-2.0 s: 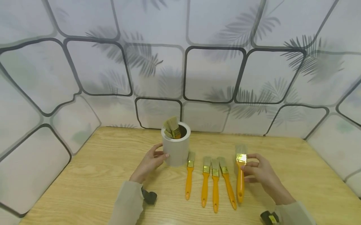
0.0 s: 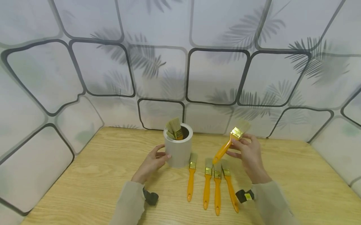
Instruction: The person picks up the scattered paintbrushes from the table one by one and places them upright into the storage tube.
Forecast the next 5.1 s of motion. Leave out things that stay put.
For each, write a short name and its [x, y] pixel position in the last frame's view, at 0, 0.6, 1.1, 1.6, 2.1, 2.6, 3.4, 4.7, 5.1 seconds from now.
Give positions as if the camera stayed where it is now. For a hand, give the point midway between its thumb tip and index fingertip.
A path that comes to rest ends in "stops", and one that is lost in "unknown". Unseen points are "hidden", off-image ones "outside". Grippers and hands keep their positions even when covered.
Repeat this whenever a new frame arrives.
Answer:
wide paintbrush with orange handle: [230, 142] [227, 131] [221, 124] [213, 121] [193, 123] hidden hidden hidden hidden
right hand: [235, 136] [232, 129] [227, 123] [218, 119] [197, 123] [200, 127] [224, 143] [232, 170] [231, 176]

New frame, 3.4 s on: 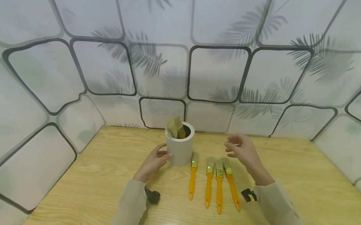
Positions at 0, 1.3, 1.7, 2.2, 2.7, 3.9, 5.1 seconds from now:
narrow paintbrush with orange handle: [231, 182] [231, 182] [231, 182] [232, 183] [233, 181] [233, 159] [230, 141]
right hand: [225, 141] [234, 168] [232, 174] [231, 177] [231, 175] [235, 153] [235, 136]

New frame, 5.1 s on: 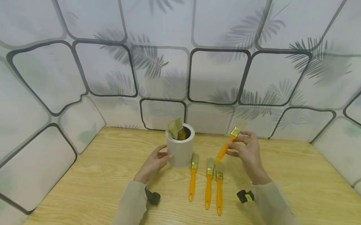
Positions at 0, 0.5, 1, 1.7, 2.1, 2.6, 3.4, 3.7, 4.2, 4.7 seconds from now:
narrow paintbrush with orange handle: [230, 142] [229, 135] [227, 129] [215, 119] [203, 119] hidden hidden hidden hidden hidden
right hand: [234, 137] [233, 133] [230, 127] [217, 118] [207, 117] [195, 123] [213, 135] [217, 140] [223, 151] [223, 161]

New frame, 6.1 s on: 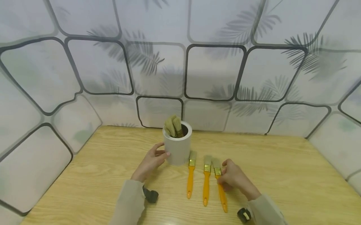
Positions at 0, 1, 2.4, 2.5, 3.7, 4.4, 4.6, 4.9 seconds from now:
narrow paintbrush with orange handle: [220, 184] [222, 168] [221, 146] [222, 143] [218, 122] [214, 113] [208, 112] [197, 112]
right hand: [220, 174] [220, 165] [226, 143] [226, 141] [223, 126] [217, 118] [211, 116] [199, 115]

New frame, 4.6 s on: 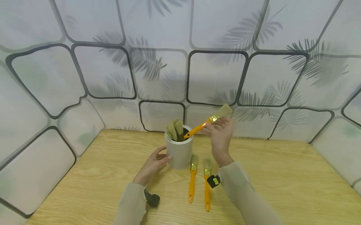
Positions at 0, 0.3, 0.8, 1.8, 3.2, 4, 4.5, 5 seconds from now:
narrow paintbrush with orange handle: [208, 122] [198, 122] hidden hidden hidden hidden hidden hidden
narrow paintbrush with orange handle: [208, 185] [208, 185] [208, 185] [208, 185] [208, 185] [209, 184] [208, 181] [209, 173]
right hand: [213, 121] [200, 120] [199, 122] [215, 144] [209, 171] [208, 177] [208, 173] [211, 165]

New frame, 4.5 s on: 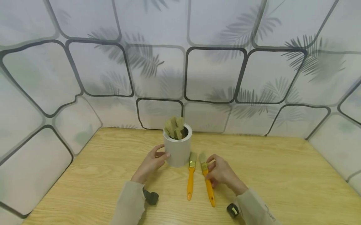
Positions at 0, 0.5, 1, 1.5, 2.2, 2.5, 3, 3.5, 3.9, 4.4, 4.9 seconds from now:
narrow paintbrush with orange handle: [207, 179] [208, 170] [208, 163] [209, 155] [211, 144] [213, 138] [214, 130] [210, 117] [196, 119] hidden hidden
right hand: [206, 171] [209, 162] [210, 157] [211, 149] [215, 139] [218, 135] [220, 127] [212, 116] [198, 118] [200, 126] [208, 134]

